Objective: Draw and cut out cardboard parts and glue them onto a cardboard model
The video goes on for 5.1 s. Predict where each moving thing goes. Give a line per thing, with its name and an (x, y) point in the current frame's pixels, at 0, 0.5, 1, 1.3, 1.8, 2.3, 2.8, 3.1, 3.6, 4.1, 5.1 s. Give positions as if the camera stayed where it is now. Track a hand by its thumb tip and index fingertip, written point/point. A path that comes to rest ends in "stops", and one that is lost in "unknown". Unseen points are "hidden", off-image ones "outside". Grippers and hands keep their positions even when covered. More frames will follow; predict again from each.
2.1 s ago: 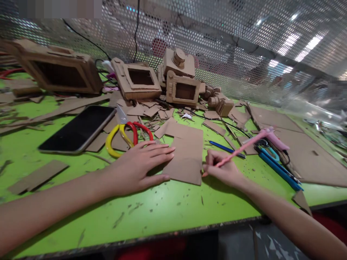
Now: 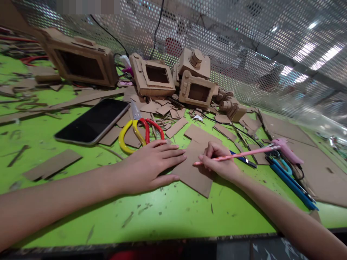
pink pencil: (236, 155) (239, 156) (236, 158) (247, 151) (246, 152) (245, 151) (244, 150) (244, 150) (243, 150) (240, 148) (248, 152)
right hand: (196, 155)/(209, 159) (197, 154)/(209, 159) (194, 158)/(207, 161) (207, 147)/(220, 153) (208, 149)/(218, 153) (208, 151)/(218, 154) (208, 155)/(220, 156) (208, 156)/(220, 157) (210, 159)/(222, 159) (210, 160)/(223, 159) (209, 146)/(218, 152)

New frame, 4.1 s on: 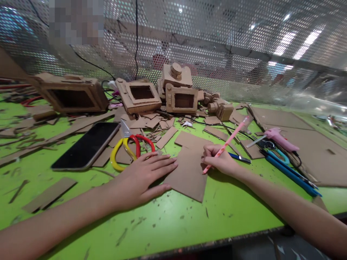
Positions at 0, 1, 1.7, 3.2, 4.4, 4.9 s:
pink pencil: (226, 146) (235, 149) (234, 146) (217, 144) (230, 147) (229, 144)
right hand: (200, 163)/(213, 160) (197, 149)/(208, 154) (203, 144)/(213, 152) (190, 152)/(199, 152) (191, 150)/(199, 151) (196, 152)/(204, 155)

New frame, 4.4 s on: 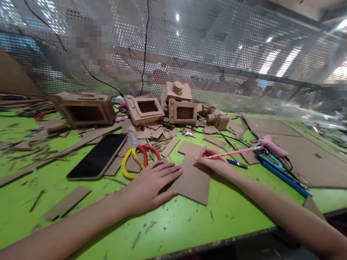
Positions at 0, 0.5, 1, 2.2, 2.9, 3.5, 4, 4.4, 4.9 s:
pink pencil: (228, 154) (227, 151) (224, 148) (214, 148) (215, 147) (215, 148) (218, 144) stops
right hand: (194, 157)/(201, 158) (198, 159)/(205, 162) (200, 162)/(206, 163) (185, 158)/(198, 158) (190, 157)/(198, 158) (193, 159)/(199, 159) (197, 158)/(202, 157) stops

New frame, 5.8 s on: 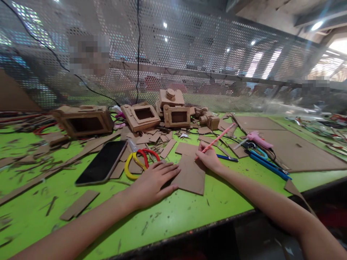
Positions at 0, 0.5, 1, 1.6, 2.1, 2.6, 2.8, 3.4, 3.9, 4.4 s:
pink pencil: (216, 140) (212, 142) (212, 141) (209, 140) (210, 140) (209, 140) (213, 139) (205, 147) stops
right hand: (196, 153)/(200, 153) (195, 155)/(199, 154) (196, 154)/(200, 154) (196, 156)/(200, 154) (197, 157)/(200, 155) (196, 158)/(200, 156) (194, 149)/(201, 150) (184, 155)/(192, 157) (186, 157)/(192, 156) (186, 158)/(192, 157)

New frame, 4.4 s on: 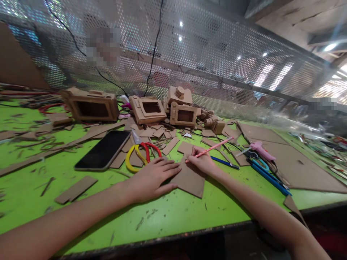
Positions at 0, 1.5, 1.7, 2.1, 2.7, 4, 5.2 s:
left hand: (178, 186)/(182, 169) (178, 186)/(182, 170) (178, 186)/(182, 170) (178, 186)/(182, 170) (178, 186)/(182, 170) (178, 186)/(182, 170) (152, 137)/(133, 124)
right hand: (188, 158)/(195, 159) (188, 156)/(194, 157) (188, 156)/(194, 157) (188, 156)/(194, 157) (191, 156)/(196, 157) (196, 155)/(201, 155) (195, 143)/(194, 147)

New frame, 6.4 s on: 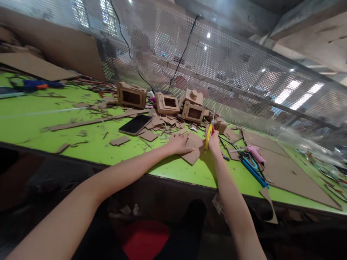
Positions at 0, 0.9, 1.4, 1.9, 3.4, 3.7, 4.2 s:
rectangular cardboard piece: (194, 148) (190, 130) (161, 95) (170, 98) (169, 100) (165, 96) (165, 94)
scissors with red and yellow handles: hidden (208, 129) (199, 133) (198, 133) (201, 134) (200, 133) (195, 135)
left hand: (195, 149)/(189, 133) (194, 131)/(192, 127) (164, 99)/(166, 97) (172, 101)/(175, 100) (174, 100)/(175, 100) (170, 97)/(172, 97) (171, 96)/(170, 96)

